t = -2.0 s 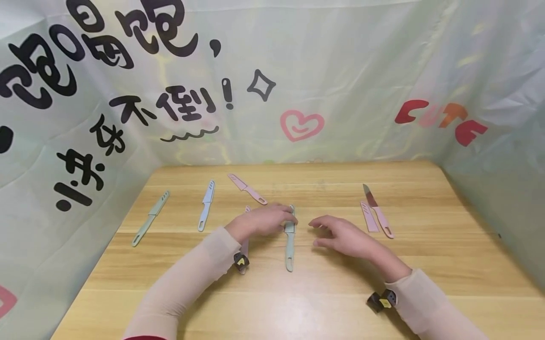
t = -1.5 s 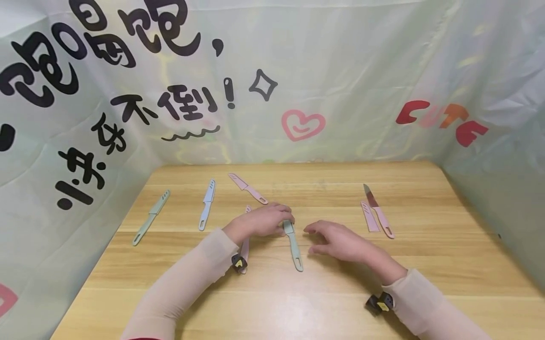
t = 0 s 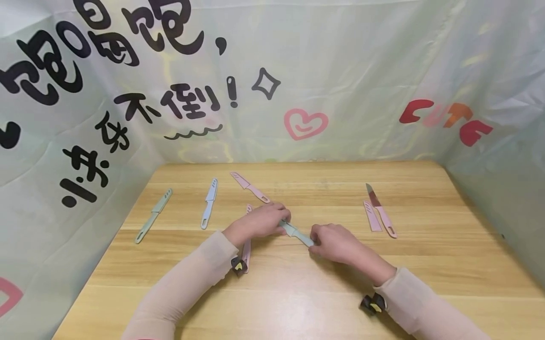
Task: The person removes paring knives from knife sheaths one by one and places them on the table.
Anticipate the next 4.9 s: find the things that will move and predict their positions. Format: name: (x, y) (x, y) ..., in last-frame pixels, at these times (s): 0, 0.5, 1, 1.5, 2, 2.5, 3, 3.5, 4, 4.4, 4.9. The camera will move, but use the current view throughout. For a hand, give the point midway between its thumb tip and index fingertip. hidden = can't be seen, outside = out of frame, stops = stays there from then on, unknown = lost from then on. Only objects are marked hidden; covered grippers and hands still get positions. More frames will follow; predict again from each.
green paring knife: (297, 233) (298, 232) (296, 229) (300, 228) (302, 229) (303, 228) (305, 225) (308, 219) stops
green knife sheath: (287, 227) (287, 228) (286, 227) (289, 228) (291, 227) (288, 225) (288, 218) (289, 211) stops
left hand: (292, 229) (290, 230) (288, 228) (291, 228) (293, 226) (294, 219) (292, 209) (289, 202) (294, 202) (294, 204) (297, 206)
right hand: (317, 248) (319, 242) (318, 233) (310, 233) (309, 234) (308, 232) (311, 230) (312, 223) stops

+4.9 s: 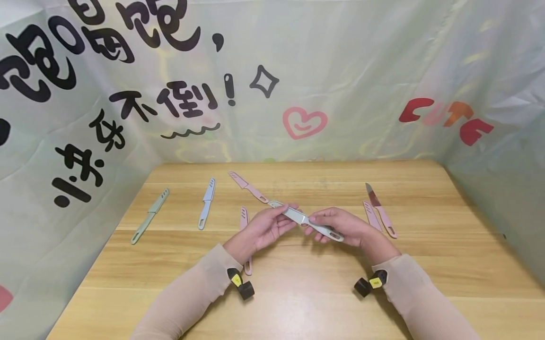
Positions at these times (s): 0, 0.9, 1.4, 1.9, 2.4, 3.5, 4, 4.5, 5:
green paring knife: (307, 221) (311, 224) (312, 225) (314, 224) (315, 224) (320, 226) (323, 226) stops
right hand: (312, 224) (315, 228) (318, 228) (320, 229) (321, 228) (327, 231) (330, 232) stops

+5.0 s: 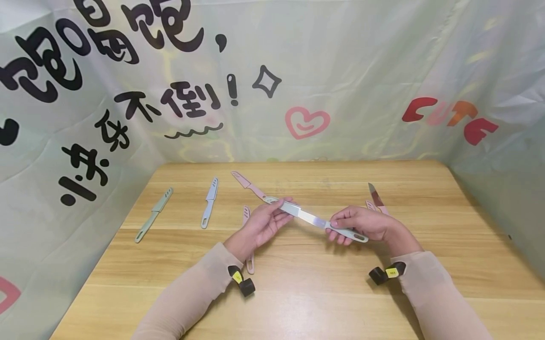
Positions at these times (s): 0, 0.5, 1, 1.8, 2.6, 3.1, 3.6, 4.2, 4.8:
green paring knife: (329, 225) (330, 224) (332, 222) (335, 215) (342, 208) (344, 204) (346, 208) (348, 206) (355, 202)
green knife sheath: (283, 205) (280, 203) (277, 201) (278, 200) (283, 204) (286, 208) (291, 210) (298, 206) (310, 204)
left hand: (291, 200) (288, 197) (284, 194) (284, 195) (291, 202) (295, 206) (298, 209) (305, 205) (317, 202)
right hand: (336, 230) (338, 230) (340, 228) (345, 221) (349, 212) (351, 210) (350, 212) (352, 208) (361, 204)

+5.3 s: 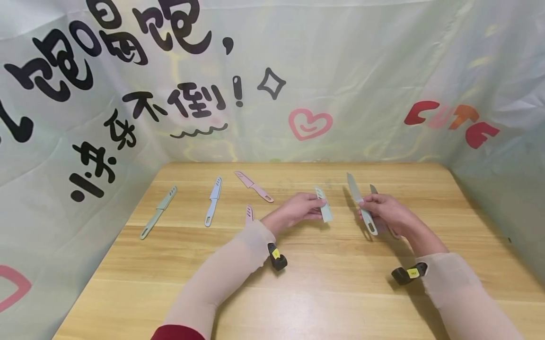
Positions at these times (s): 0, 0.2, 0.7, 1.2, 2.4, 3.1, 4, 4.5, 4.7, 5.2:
green knife sheath: (324, 205) (328, 205) (337, 208) (344, 213) (354, 216) (357, 218) (356, 220) stops
left hand: (331, 204) (335, 205) (343, 208) (351, 213) (357, 217) (358, 220) (356, 221) (353, 214) (351, 213) (341, 210)
right hand: (366, 205) (367, 206) (368, 208) (367, 212) (369, 214) (371, 215) (370, 210) (369, 208) (367, 207) (361, 202)

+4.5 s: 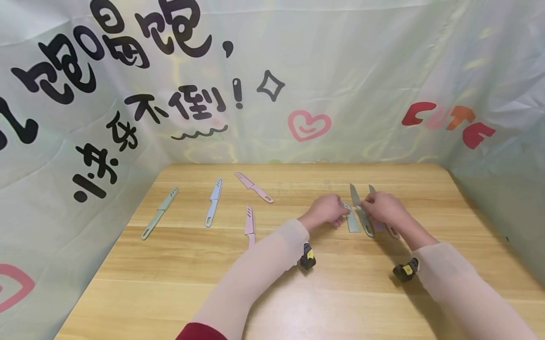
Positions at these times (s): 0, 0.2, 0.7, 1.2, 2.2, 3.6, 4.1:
left hand: (352, 213) (350, 213) (339, 209) (326, 205) (291, 207) (260, 222) (255, 229)
right hand: (367, 207) (365, 207) (359, 202) (351, 203) (320, 216) (276, 243) (261, 252)

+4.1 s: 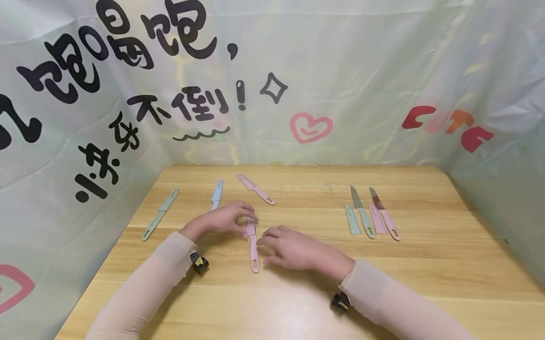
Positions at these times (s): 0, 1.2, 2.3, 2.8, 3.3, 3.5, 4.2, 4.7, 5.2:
pink paring knife with sheath: (253, 240) (255, 238) (262, 232) (267, 230) (270, 224) (273, 223) (278, 221) (281, 216) (283, 213)
left hand: (257, 230) (255, 231) (254, 234) (257, 233) (260, 229) (261, 227) (263, 220) (260, 210) (257, 205)
right hand: (264, 253) (265, 255) (280, 242) (281, 241) (277, 235) (277, 233) (280, 231) (284, 227) (285, 223)

